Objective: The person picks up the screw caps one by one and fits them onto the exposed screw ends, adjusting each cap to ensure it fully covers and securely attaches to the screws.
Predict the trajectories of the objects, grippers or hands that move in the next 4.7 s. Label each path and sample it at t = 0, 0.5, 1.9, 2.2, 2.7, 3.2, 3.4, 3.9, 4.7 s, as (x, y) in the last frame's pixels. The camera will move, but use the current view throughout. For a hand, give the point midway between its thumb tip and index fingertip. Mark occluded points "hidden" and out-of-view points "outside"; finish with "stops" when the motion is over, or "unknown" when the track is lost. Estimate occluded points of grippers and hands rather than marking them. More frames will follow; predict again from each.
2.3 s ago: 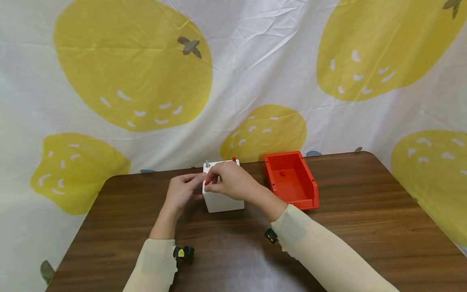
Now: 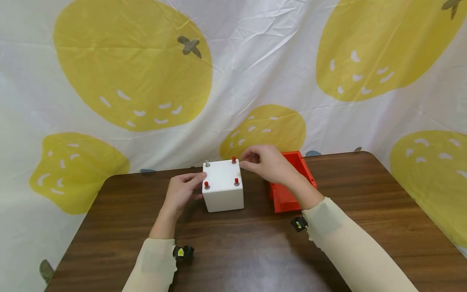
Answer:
right hand: (243, 163) (259, 159) (280, 169) (281, 170) (281, 170) (281, 171) (280, 171) (277, 169) (264, 157)

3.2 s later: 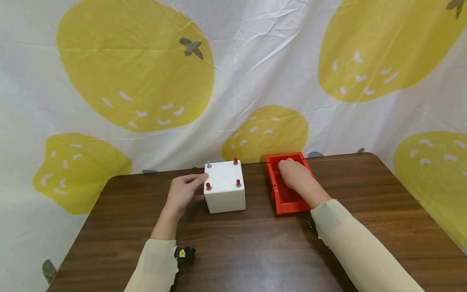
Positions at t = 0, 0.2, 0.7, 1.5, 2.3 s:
small red screw cap: hidden hidden hidden (267, 156) (249, 154)
right hand: (283, 172) (282, 172) (279, 169) (266, 158) (250, 156)

